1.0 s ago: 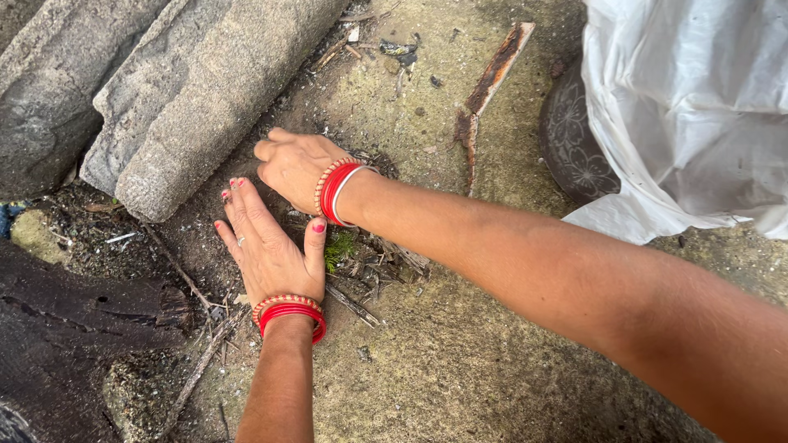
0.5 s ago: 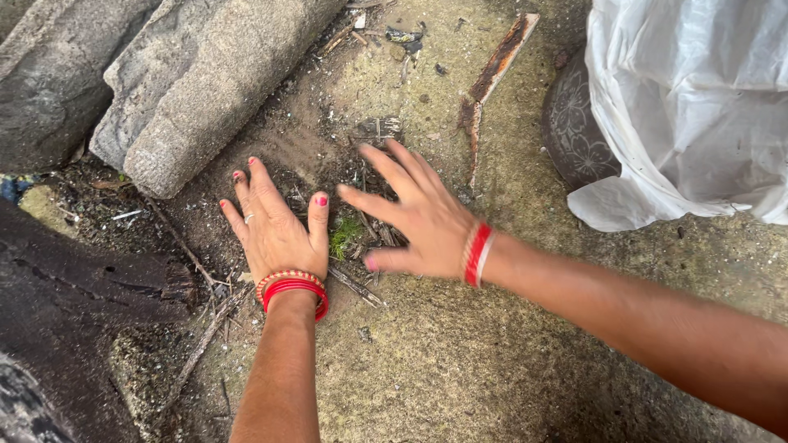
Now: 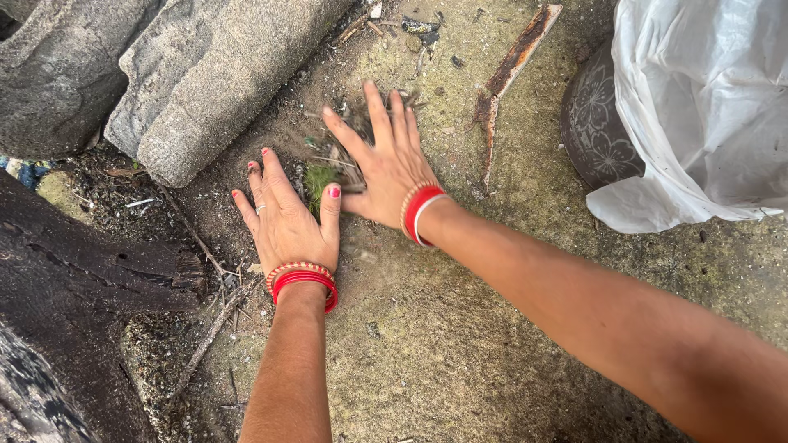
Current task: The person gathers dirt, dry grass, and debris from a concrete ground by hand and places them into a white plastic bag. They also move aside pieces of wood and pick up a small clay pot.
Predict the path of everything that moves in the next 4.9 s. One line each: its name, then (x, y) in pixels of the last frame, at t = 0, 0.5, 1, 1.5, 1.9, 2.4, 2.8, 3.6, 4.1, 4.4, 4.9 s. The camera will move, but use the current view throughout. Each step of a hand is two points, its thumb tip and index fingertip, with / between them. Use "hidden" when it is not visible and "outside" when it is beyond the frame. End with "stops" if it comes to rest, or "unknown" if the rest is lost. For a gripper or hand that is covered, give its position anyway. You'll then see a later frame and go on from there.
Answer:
clump of twigs, moss and dirt: (332, 176) (330, 190) (342, 204) (350, 224) (345, 234) (337, 239) (332, 245) (322, 248) (305, 246) (293, 250) (306, 253)
left hand: (338, 183)/(262, 150) (340, 189)/(269, 153) (350, 197)/(313, 160) (330, 190)/(270, 154) (328, 196)/(280, 159) (313, 243)/(278, 204) (322, 256)/(239, 217) (322, 259)/(256, 222) (278, 248)/(234, 223) (313, 247)/(248, 223) (273, 236)/(246, 223)
right hand: (336, 202)/(321, 110) (349, 230)/(316, 174) (302, 140)/(312, 82) (342, 228)/(309, 180) (335, 275)/(320, 174) (344, 261)/(318, 175) (337, 289)/(302, 194) (344, 307)/(276, 228) (315, 276)/(284, 222) (305, 272)/(280, 222) (311, 273)/(295, 244)

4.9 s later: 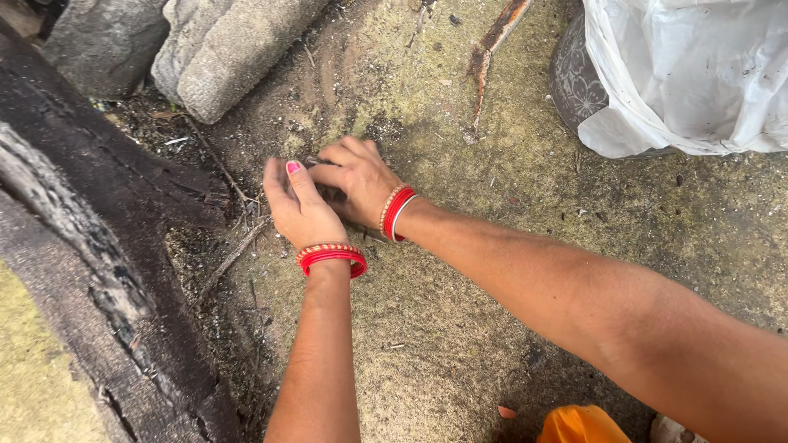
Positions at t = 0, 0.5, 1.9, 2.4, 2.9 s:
clump of twigs, moss and dirt: (323, 187) (333, 133) hidden hidden hidden
left hand: (293, 165)/(272, 158) (288, 151)/(298, 138) unknown
right hand: (326, 204)/(313, 177) (317, 144)/(324, 118) unknown

